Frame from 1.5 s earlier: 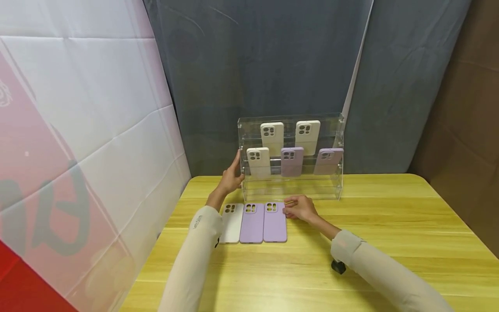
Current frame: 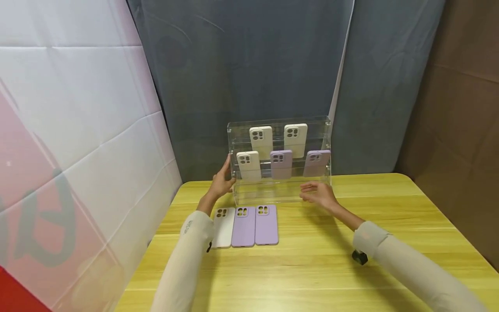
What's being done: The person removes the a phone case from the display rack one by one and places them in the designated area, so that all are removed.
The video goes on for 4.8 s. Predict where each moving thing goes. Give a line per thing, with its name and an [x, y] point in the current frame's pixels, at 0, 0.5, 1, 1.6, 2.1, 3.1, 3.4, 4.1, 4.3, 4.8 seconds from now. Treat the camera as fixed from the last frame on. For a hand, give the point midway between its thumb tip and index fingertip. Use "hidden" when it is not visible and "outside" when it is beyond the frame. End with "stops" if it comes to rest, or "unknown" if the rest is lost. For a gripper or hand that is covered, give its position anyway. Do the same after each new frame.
purple phone case: [316, 163] [316, 163] [316, 163] [316, 163] [316, 164] [316, 158] [316, 155] [311, 156] [308, 161] [302, 178]
right hand: [290, 190] [304, 182] [315, 173] [318, 160] [315, 156] [316, 149] [316, 147] [311, 147] [309, 149] [301, 162]

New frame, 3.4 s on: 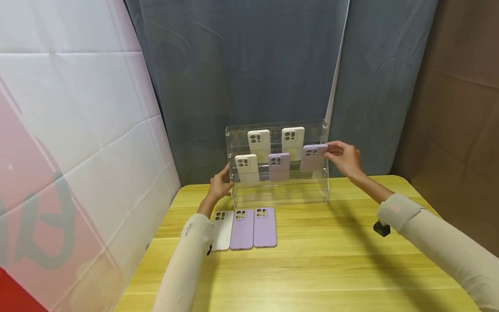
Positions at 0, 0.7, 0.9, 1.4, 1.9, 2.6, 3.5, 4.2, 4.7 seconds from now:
purple phone case: [313, 158] [308, 158] [306, 163] [300, 181] [295, 196] [291, 207] [287, 216] [287, 222] [287, 224]
right hand: [313, 150] [308, 150] [306, 152] [298, 164] [292, 177] [287, 188] [283, 197] [281, 205] [282, 206]

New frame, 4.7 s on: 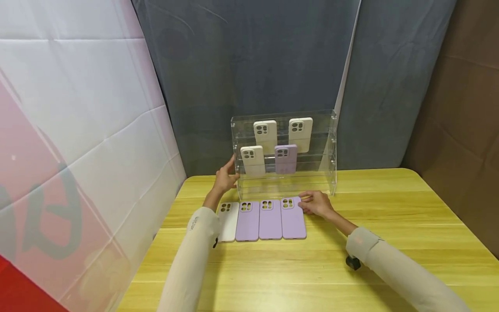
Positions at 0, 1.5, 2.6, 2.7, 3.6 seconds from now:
right hand: [288, 200] [291, 186] [290, 163] [290, 161] [284, 151]

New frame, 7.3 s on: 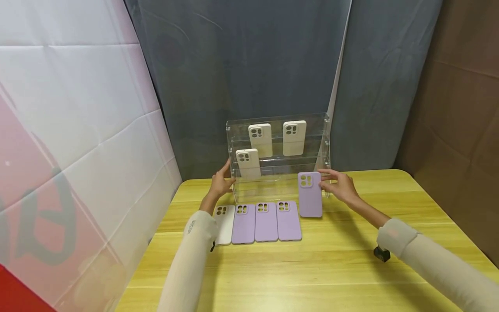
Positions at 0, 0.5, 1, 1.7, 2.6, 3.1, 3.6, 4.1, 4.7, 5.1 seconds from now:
purple phone case: [310, 194] [311, 205] [311, 213] [311, 217] stops
right hand: [308, 177] [308, 186] [306, 194] [305, 200] [307, 202] [305, 195] [295, 186] [282, 178] [266, 166] [256, 161]

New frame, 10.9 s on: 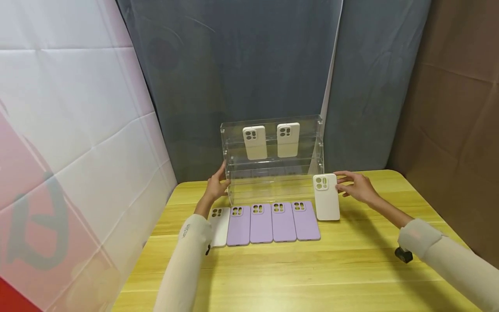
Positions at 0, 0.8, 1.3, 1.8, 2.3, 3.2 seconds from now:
white phone case: [327, 197] [328, 211] [328, 217] stops
right hand: [323, 180] [323, 192] [321, 199] [320, 200] [322, 201] [316, 182]

